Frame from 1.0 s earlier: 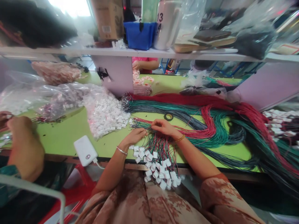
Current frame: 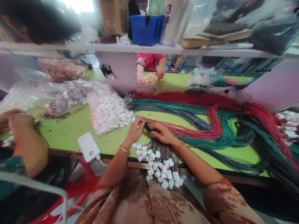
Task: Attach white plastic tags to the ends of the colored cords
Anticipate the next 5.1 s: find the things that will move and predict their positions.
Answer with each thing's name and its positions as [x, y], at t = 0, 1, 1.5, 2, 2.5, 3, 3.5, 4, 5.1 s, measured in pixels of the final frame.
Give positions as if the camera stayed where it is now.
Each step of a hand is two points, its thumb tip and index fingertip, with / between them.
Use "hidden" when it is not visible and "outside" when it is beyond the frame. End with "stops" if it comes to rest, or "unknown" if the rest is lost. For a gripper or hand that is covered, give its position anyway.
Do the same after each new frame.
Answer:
black tape roll: [148, 126] [150, 126] [149, 126] [148, 125] [143, 120] [142, 123] hidden hidden [156, 113]
left hand: [144, 124]/[144, 125] [146, 127]/[146, 127] [145, 125]/[145, 127] [143, 125]/[145, 125] [143, 124]/[144, 126] [141, 124]/[141, 125] [145, 126]/[142, 131] [142, 121]/[142, 126] [173, 159]/[178, 153]
right hand: [151, 133]/[150, 130] [152, 131]/[153, 131] [149, 131]/[151, 132] [148, 129]/[147, 129] [144, 120]/[147, 122] [146, 119]/[149, 118] [145, 130]/[146, 135] [146, 173]/[150, 176] [160, 116]/[162, 114]

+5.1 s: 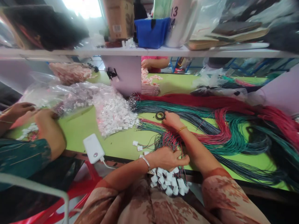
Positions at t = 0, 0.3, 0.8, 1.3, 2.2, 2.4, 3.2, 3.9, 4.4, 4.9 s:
white plastic tag: hidden hidden hidden hidden [136, 122] [136, 122] [143, 126] stops
left hand: [179, 165]/[184, 159] [167, 138]/[165, 134] [138, 125]/[141, 122] unknown
right hand: [164, 119]/[166, 117] [171, 117]/[172, 119] [153, 132]/[153, 133] [154, 132]/[155, 134] [141, 136]/[140, 135] [141, 134]/[140, 134] [146, 128]/[146, 128] stops

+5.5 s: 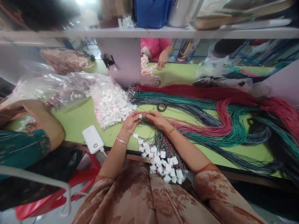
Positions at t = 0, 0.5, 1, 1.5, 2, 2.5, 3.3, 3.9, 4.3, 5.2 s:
left hand: [140, 115]/[140, 113] [140, 115]/[138, 115] [142, 116]/[140, 115] [144, 116]/[143, 115] [144, 117]/[142, 117] [143, 117]/[141, 116] [142, 117]/[140, 117] [140, 116]/[139, 114] [142, 116]/[141, 115] [172, 148]/[173, 148]
right hand: [146, 116]/[145, 116] [145, 117]/[146, 119] [146, 118]/[147, 121] [144, 117]/[147, 120] [143, 119]/[147, 122] [143, 118]/[147, 121] [142, 109]/[143, 111] [146, 112]/[147, 114] [146, 117]/[149, 120] [146, 123]/[146, 124]

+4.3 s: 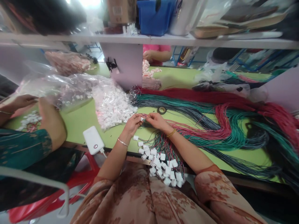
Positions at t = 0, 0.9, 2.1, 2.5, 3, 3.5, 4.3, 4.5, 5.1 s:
white plastic tag: hidden hidden [135, 114] [140, 118] [142, 120] [140, 122] [140, 121] [140, 121] [142, 121]
left hand: [142, 118]/[141, 117] [172, 151]/[174, 150] [135, 114]/[133, 113] [140, 118]/[139, 117] [142, 119]/[141, 118] [140, 121]/[140, 120] [140, 119]/[140, 119] [140, 119]/[140, 118] [143, 120]/[142, 119]
right hand: [146, 119]/[149, 122] [146, 125]/[146, 126] [146, 119]/[147, 120] [145, 121]/[145, 122] [144, 122]/[145, 124] [144, 123]/[144, 120] [147, 123]/[147, 123] [149, 119]/[149, 120] [146, 123]/[148, 125]

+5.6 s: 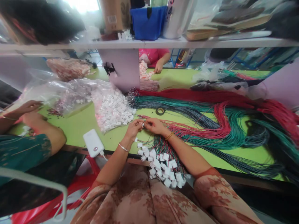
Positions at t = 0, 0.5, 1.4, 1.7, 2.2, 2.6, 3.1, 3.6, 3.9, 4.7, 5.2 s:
white plastic tag: hidden hidden hidden hidden hidden hidden hidden hidden [130, 115] [134, 117] [139, 121]
left hand: [143, 123]/[143, 122] [144, 123]/[142, 123] [141, 121]/[140, 121] [141, 121]/[140, 121] [142, 121]/[140, 121] [144, 122]/[142, 122] [148, 125]/[147, 125] [145, 125]/[147, 126] [130, 123]/[133, 122] [135, 114]/[137, 112] [139, 118]/[138, 119]
right hand: [144, 126]/[147, 128] [144, 123]/[146, 126] [144, 119]/[147, 122] [146, 121]/[149, 124] [146, 121]/[148, 124] [145, 122]/[148, 125] [147, 122]/[149, 125] [147, 128]/[147, 128] [147, 127]/[147, 128] [141, 119]/[144, 121] [144, 123]/[145, 126]

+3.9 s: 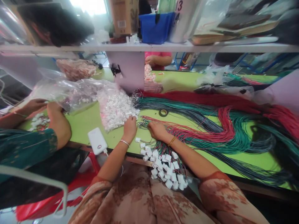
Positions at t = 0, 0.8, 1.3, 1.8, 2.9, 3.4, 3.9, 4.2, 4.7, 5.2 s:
white plastic tag: [134, 115] [138, 117] [143, 121] [142, 120] [142, 123] stops
left hand: [134, 123]/[137, 122] [139, 114]/[141, 112] [143, 119]/[142, 120] [142, 117]/[144, 117] [144, 120]/[144, 122] [143, 119]/[143, 120] [144, 119]/[143, 120] [146, 120]/[144, 122] stops
right hand: [151, 128]/[150, 128] [145, 119]/[147, 122] [147, 123]/[149, 126] [147, 122]/[149, 126] [153, 121]/[153, 122] [148, 120]/[149, 122] [148, 123]/[150, 124] [148, 124]/[149, 126] [151, 118]/[152, 119] [153, 118]/[153, 118]

